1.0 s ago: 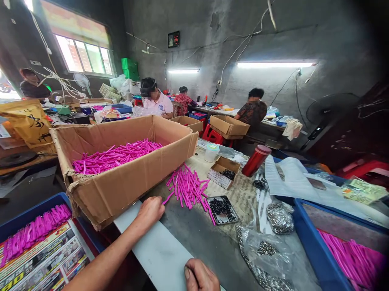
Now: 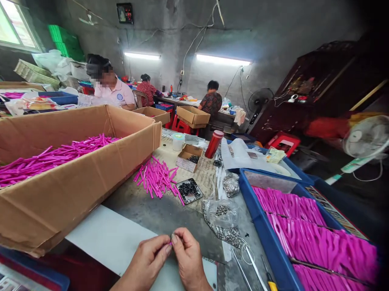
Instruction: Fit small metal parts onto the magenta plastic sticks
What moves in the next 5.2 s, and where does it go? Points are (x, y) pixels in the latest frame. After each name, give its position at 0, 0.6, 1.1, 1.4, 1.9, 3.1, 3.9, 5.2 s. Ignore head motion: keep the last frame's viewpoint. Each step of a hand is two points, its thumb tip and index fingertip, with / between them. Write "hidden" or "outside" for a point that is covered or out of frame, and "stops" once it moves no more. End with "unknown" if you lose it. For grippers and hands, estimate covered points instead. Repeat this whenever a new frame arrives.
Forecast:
magenta plastic stick: (170, 243) (174, 219) stops
left hand: (171, 246)/(170, 260) (173, 222)/(178, 224) (173, 221)/(178, 221) (174, 221)/(178, 221) (173, 221)/(178, 222) (172, 221)/(178, 223) (172, 221)/(177, 225) (172, 221)/(177, 226)
right hand: (174, 235)/(173, 240) (201, 198)/(196, 198) (222, 199)/(219, 202) (220, 198)/(217, 201) (201, 193)/(198, 196) (191, 196)/(189, 198) stops

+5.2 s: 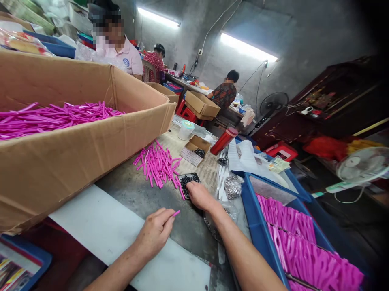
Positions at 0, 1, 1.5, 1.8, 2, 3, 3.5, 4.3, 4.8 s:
right hand: (190, 191)/(187, 193) (180, 208)/(180, 212) (179, 207)/(180, 209) (179, 207)/(180, 210) (179, 207)/(179, 208) (178, 209)/(177, 207) (180, 210)/(178, 211) (183, 211)/(179, 213) (183, 211)/(179, 213)

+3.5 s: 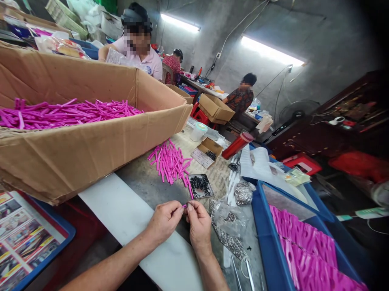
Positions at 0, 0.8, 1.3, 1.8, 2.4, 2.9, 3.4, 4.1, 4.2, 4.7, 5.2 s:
left hand: (181, 207)/(182, 219) (182, 209)/(181, 221) (183, 209)/(181, 222) (183, 209)/(183, 216) (185, 210)/(181, 211) stops
right hand: (189, 205)/(187, 206) (192, 207)/(187, 209) (192, 207)/(188, 209) (209, 227)/(201, 229) (259, 247)/(249, 246) (239, 218)/(232, 215) unknown

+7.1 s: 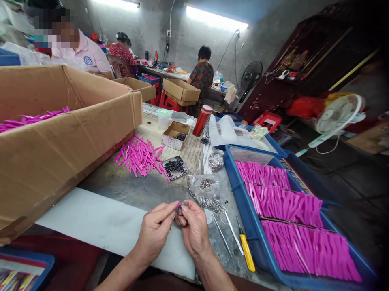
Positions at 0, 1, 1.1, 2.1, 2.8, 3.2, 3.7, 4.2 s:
right hand: (183, 206)/(183, 209) (186, 206)/(180, 214) (184, 207)/(180, 212) (182, 209)/(178, 214) (183, 208)/(181, 213) (184, 208)/(180, 211) (187, 207)/(181, 214) (187, 207)/(184, 220)

